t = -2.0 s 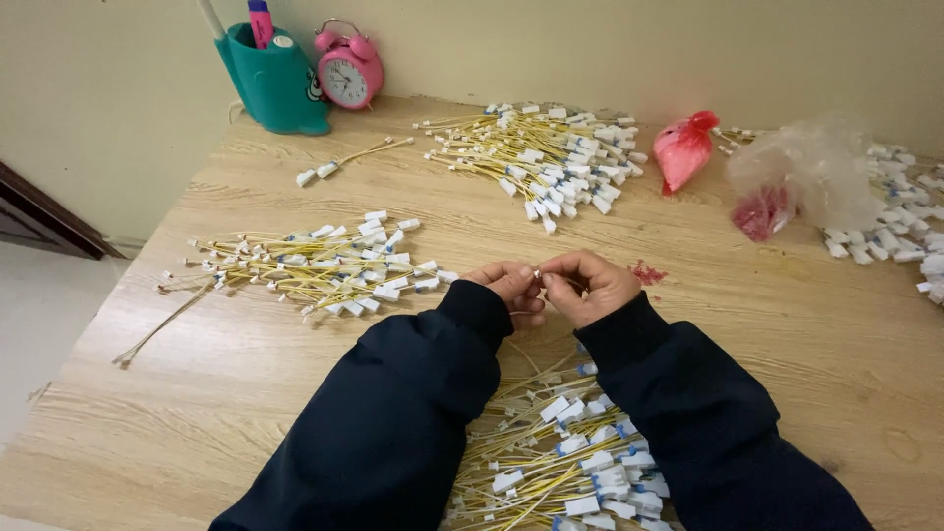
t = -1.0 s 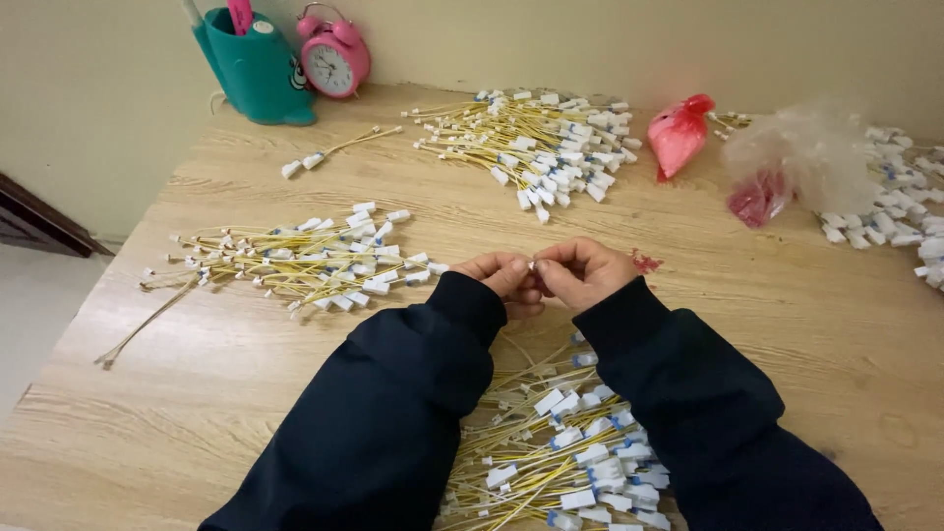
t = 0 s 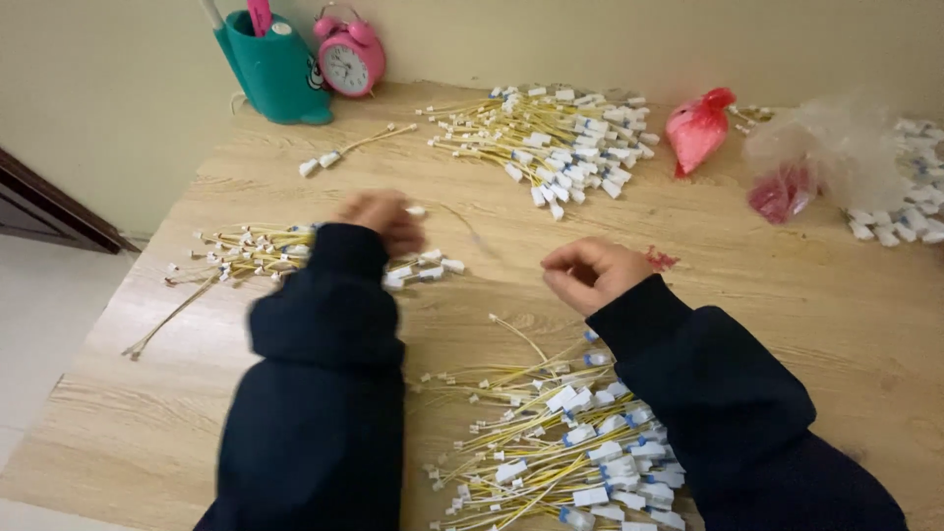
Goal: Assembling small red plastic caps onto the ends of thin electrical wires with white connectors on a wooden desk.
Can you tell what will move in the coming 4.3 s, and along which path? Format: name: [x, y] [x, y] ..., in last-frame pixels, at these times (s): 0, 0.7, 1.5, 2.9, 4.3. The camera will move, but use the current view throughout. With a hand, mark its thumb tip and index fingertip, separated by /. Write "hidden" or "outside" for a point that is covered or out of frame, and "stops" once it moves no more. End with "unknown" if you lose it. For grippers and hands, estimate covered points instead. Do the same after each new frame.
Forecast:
yellow wire with white connector: [447, 212] [336, 190] stops
yellow wire with white connector: hidden [544, 368] [573, 274] [560, 273] [553, 289]
left hand: [412, 204]/[402, 203] [523, 267]/[527, 250] [512, 244]/[521, 243] [515, 256]/[507, 256] [546, 278]/[552, 277]
right hand: [551, 274]/[548, 261] [551, 373]/[558, 359] [582, 272]/[585, 277] [665, 283]/[668, 274] [549, 280]/[550, 274]

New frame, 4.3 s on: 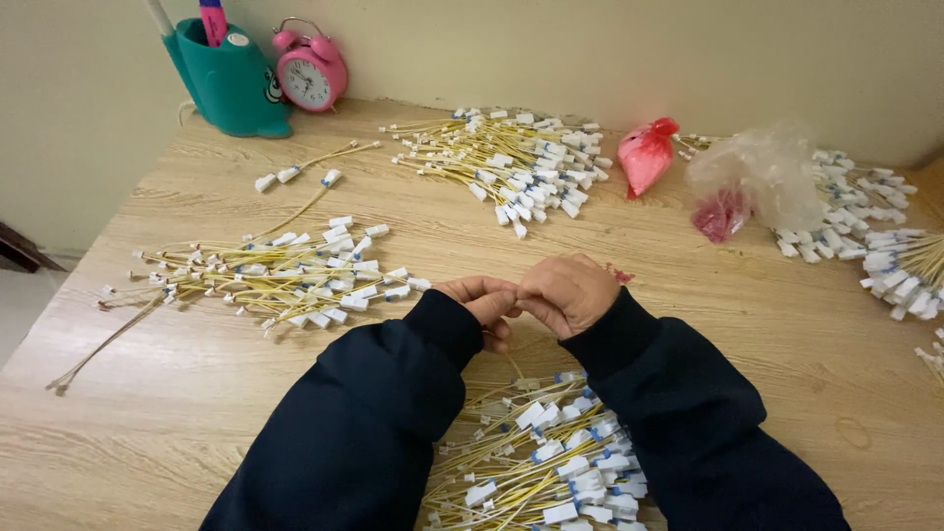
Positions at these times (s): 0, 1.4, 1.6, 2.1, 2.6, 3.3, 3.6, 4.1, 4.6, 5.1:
yellow wire with white connector: [519, 308] [515, 294] [516, 296] [518, 293] [517, 296] [519, 294] [517, 287] [541, 293] [523, 291] [520, 290]
left hand: [512, 298]/[518, 296] [505, 290]/[505, 279] [507, 289]/[510, 292] [507, 285]/[511, 292] [508, 287]/[509, 292] [511, 287]/[509, 297] [504, 279]/[505, 287] [510, 281]/[512, 287] stops
right hand: [516, 300]/[516, 294] [519, 289]/[514, 284] [520, 290]/[513, 286] [520, 300]/[518, 309] [519, 294]/[510, 297] [518, 293]/[513, 279] [518, 284]/[516, 272] [521, 287]/[523, 279] [528, 282]/[525, 281] [516, 283]/[513, 281]

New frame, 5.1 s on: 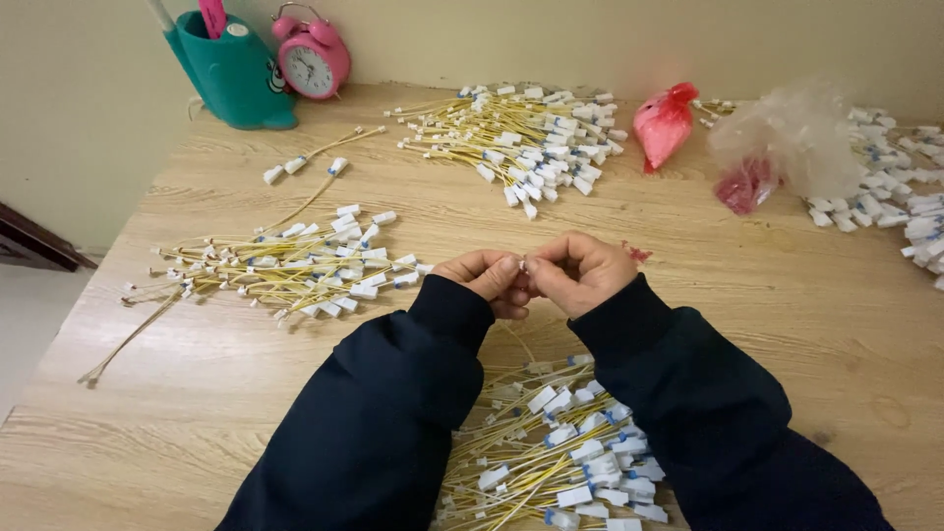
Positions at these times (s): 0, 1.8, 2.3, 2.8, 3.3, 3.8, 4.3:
yellow wire with white connector: [528, 273] [330, 204] stops
yellow wire with white connector: hidden hidden hidden hidden [536, 340] [533, 296] [560, 286]
left hand: [516, 261]/[522, 265] [507, 318]/[484, 312] [514, 365]/[515, 344] [481, 302]/[486, 290] [480, 285]/[482, 273] [496, 274]/[503, 254] [480, 267]/[481, 251]

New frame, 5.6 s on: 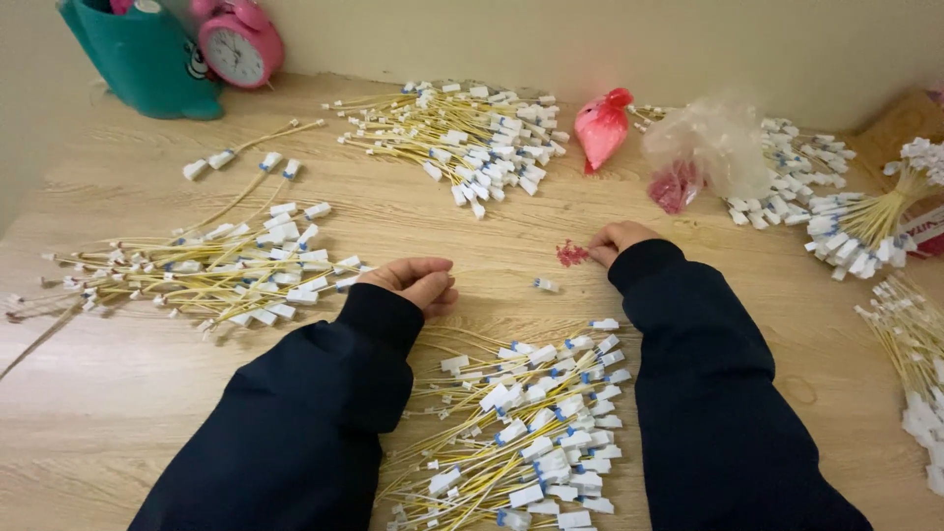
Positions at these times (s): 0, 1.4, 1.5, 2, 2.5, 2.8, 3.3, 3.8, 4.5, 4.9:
yellow wire with white connector: [494, 280] [503, 289] [508, 289] [488, 288] [476, 284] [473, 285] [474, 293] [476, 294] [473, 279] [472, 280]
left hand: [448, 280]/[449, 269] [447, 281]/[452, 272] [451, 282]/[455, 272] [471, 285]/[475, 274] [469, 282]/[473, 278] [465, 280]/[469, 278] [462, 279]/[465, 279] [461, 279]/[465, 280] [464, 280]/[468, 279] [464, 279]/[466, 271]
right hand: [590, 249]/[591, 245] [590, 237]/[591, 239] [593, 227]/[591, 230] [492, 254]/[489, 270] [477, 269]/[475, 271] [470, 268]/[467, 269] [469, 270]/[459, 266] [477, 269]/[467, 262] [479, 278]/[485, 287] [476, 276]/[480, 276]

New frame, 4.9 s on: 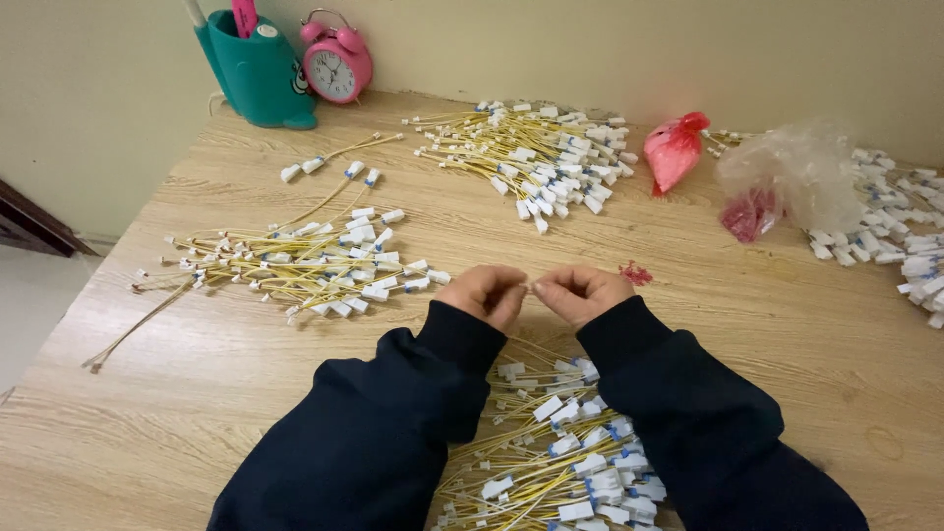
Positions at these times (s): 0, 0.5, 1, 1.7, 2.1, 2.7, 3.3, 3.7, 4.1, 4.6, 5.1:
left hand: [523, 289]/[526, 282] [516, 285]/[515, 264] [520, 286]/[514, 260] [521, 286]/[515, 262] [523, 287]/[516, 263] [522, 288]/[514, 264] stops
right hand: [535, 288]/[539, 288] [539, 291]/[533, 281] [540, 291]/[530, 283] [531, 288]/[532, 309] [533, 294]/[529, 299] [533, 296]/[521, 289] [533, 298]/[523, 283] [537, 298]/[521, 282] [536, 295]/[526, 286] [532, 292]/[529, 288] [543, 285]/[539, 285]

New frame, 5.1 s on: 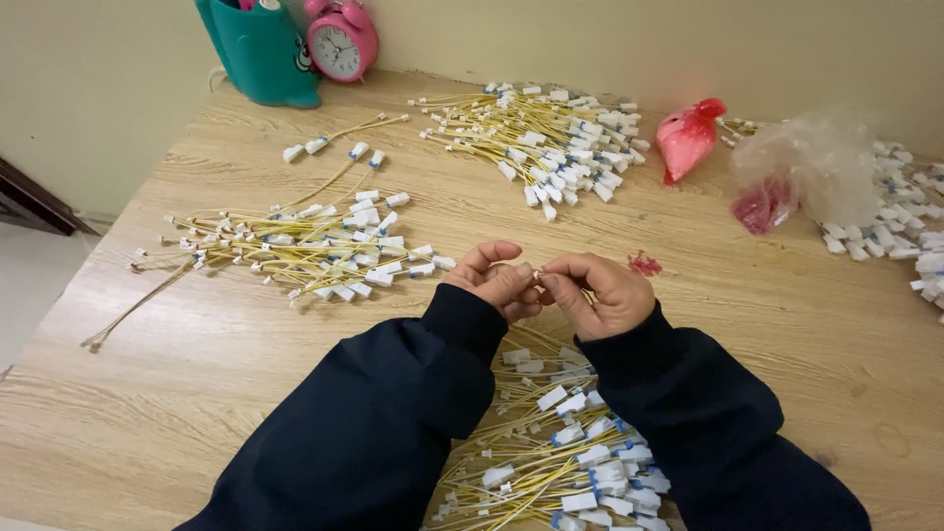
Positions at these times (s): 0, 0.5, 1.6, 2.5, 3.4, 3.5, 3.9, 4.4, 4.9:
yellow wire with white connector: [540, 285] [539, 286] [538, 285] [533, 281] [514, 222] [511, 247] [539, 288] stops
left hand: [526, 270]/[517, 257] [526, 271]/[518, 256] [530, 274]/[519, 255] [519, 272]/[514, 257] [515, 215]/[503, 200] [509, 234]/[503, 221] [539, 286]/[533, 272] [535, 271]/[525, 256] [534, 280]/[524, 264]
right hand: [552, 272]/[548, 272] [543, 275]/[541, 274] [544, 276]/[543, 272] [543, 278]/[541, 273] [520, 214]/[515, 206] [518, 239]/[514, 231] [546, 289]/[540, 281] [537, 279]/[536, 270] [544, 283]/[539, 273]

